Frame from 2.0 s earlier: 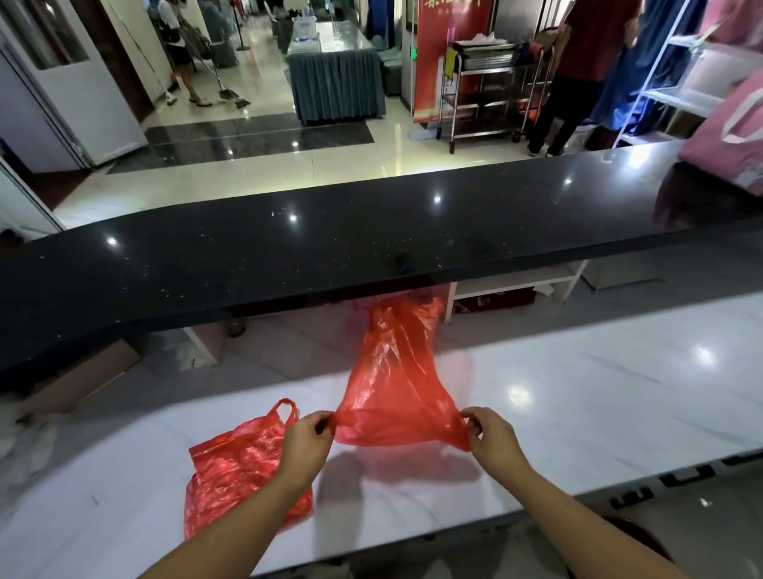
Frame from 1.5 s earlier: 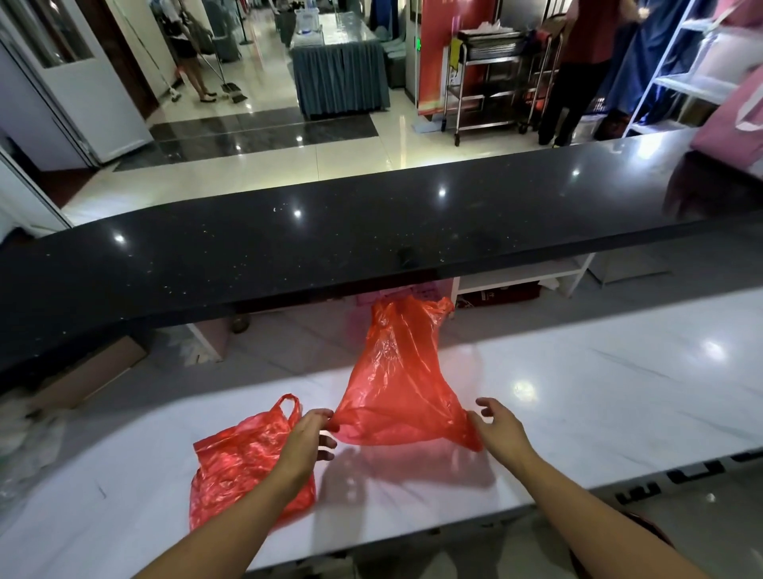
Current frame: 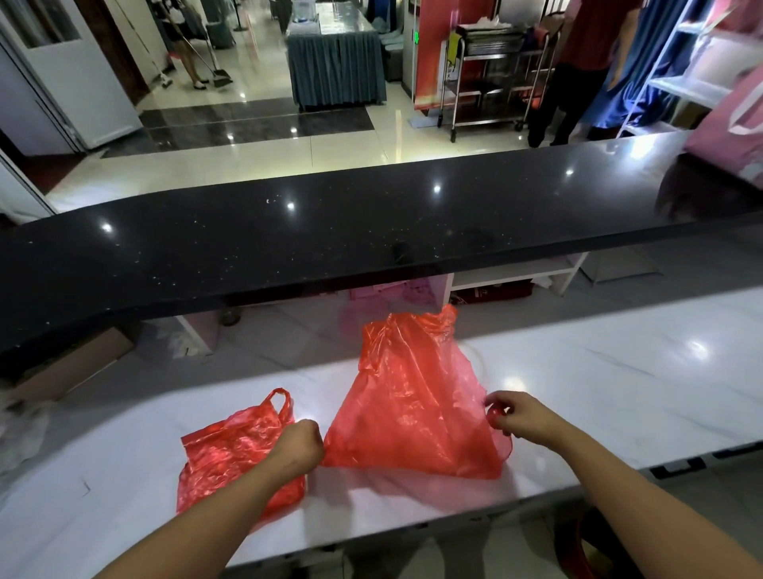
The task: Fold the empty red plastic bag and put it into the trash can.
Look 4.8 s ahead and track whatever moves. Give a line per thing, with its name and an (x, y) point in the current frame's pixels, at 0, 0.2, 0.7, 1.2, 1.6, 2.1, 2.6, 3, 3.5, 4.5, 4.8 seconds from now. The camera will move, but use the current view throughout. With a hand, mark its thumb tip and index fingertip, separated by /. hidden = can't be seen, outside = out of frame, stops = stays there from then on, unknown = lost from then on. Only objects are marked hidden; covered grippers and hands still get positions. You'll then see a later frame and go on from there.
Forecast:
red plastic bag: (414, 404) (392, 379) (413, 413) (413, 413) (420, 420) (391, 439) (395, 453) (409, 433) (409, 416) (400, 406) (413, 408)
left hand: (308, 447)/(312, 455) (289, 427)/(294, 431) (292, 458)/(293, 463) (344, 350)/(349, 337) (369, 353)/(372, 346) (309, 365)/(308, 357) (381, 459)/(379, 422) (399, 446)/(384, 416) (415, 565)/(430, 490) (393, 457)/(397, 445) (361, 488)/(365, 454)
right hand: (503, 420)/(486, 410) (524, 407)/(513, 414) (527, 386)/(521, 386) (460, 327)/(470, 310) (474, 345)/(473, 326) (508, 344)/(505, 334) (396, 440)/(392, 410) (410, 439)/(403, 419) (449, 467)/(447, 445) (427, 451)/(413, 429) (456, 438)/(447, 437)

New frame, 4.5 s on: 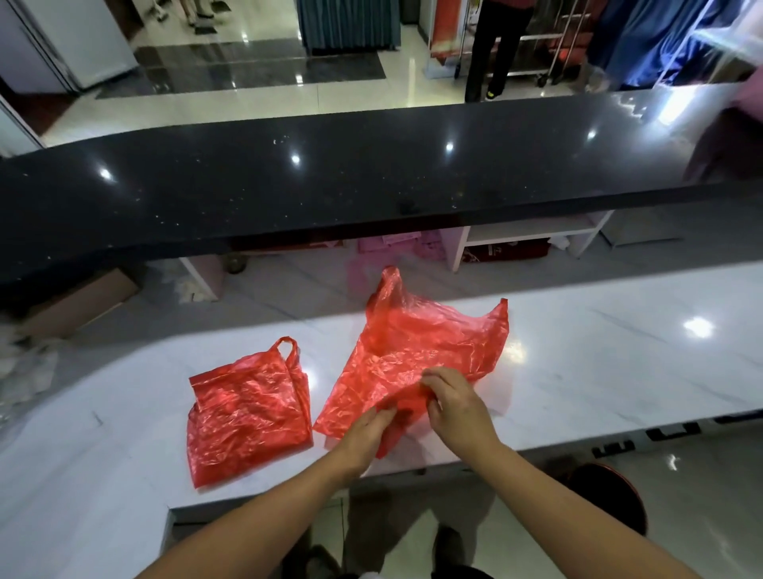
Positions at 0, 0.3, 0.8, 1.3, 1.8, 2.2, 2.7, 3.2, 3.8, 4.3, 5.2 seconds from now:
red plastic bag: (408, 358) (420, 361) (393, 369) (396, 371) (420, 381) (417, 378) (407, 383) (406, 372) (394, 393) (412, 394) (436, 388)
left hand: (401, 404)/(404, 394) (366, 433)/(371, 401) (377, 463)/(346, 404) (358, 443)/(355, 404) (350, 401)/(384, 367) (418, 393)/(413, 358) (396, 407)/(385, 370) (401, 386)/(385, 350) (393, 413)/(369, 381) (366, 500)/(388, 446) (414, 394)/(405, 381)
right hand: (434, 401)/(420, 379) (464, 390)/(454, 388) (364, 401)/(357, 388) (373, 407)/(361, 383) (463, 373)/(451, 329) (463, 382)/(446, 358) (480, 331)/(475, 330) (459, 335)/(448, 306) (399, 383)/(389, 356) (423, 418)/(411, 388) (460, 382)/(451, 391)

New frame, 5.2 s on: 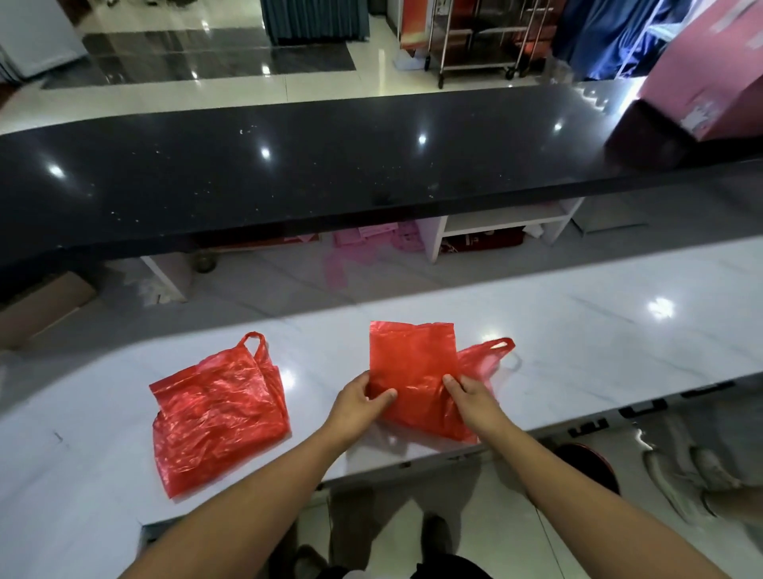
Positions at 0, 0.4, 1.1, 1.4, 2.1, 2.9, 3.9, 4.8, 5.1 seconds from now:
red plastic bag: (420, 380) (428, 379) (360, 401) (355, 400) (357, 415) (251, 344) (196, 405) (202, 423) (202, 422)
red plastic bag: (219, 417) (219, 417) (219, 417) (219, 417) (219, 417) (219, 417) (208, 437) stops
left hand: (398, 387)/(388, 375) (416, 391)/(400, 346) (367, 412)/(363, 375) (363, 422)/(347, 382) (357, 481)/(359, 418) (214, 399)/(244, 366) (181, 471)/(181, 437) (195, 433)/(182, 409) (194, 433)/(180, 409)
right hand: (443, 373)/(435, 382) (444, 389)/(443, 376) (384, 396)/(364, 368) (367, 402)/(359, 371) (379, 417)/(367, 386) (297, 389)/(266, 364) (238, 410)/(236, 413) (199, 417)/(197, 391) (205, 418)/(198, 389)

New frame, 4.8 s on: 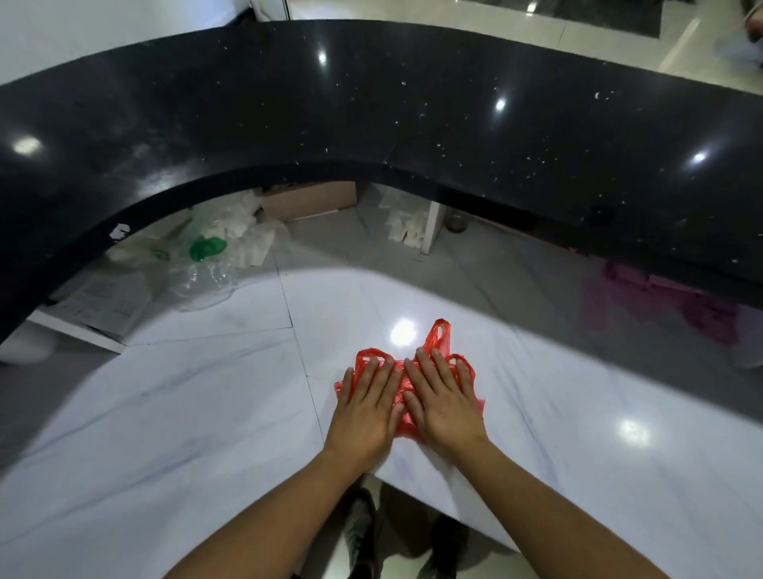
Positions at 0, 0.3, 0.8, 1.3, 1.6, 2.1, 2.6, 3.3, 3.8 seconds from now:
red plastic bag: (407, 394) (405, 392) (404, 392) (459, 419) (508, 471) outside outside outside outside
red plastic bag: (407, 415) (405, 414) (405, 415) (459, 431) (509, 484) outside outside outside outside
left hand: (398, 401)/(392, 366) (397, 399)/(389, 364) (399, 398)/(392, 360) (434, 444)/(424, 411) (475, 502)/(473, 473) outside/(657, 572) outside outside outside
right hand: (410, 390)/(412, 358) (411, 392)/(413, 356) (409, 389)/(410, 354) (493, 443)/(493, 453) (513, 471)/(520, 466) outside/(658, 573) outside outside outside

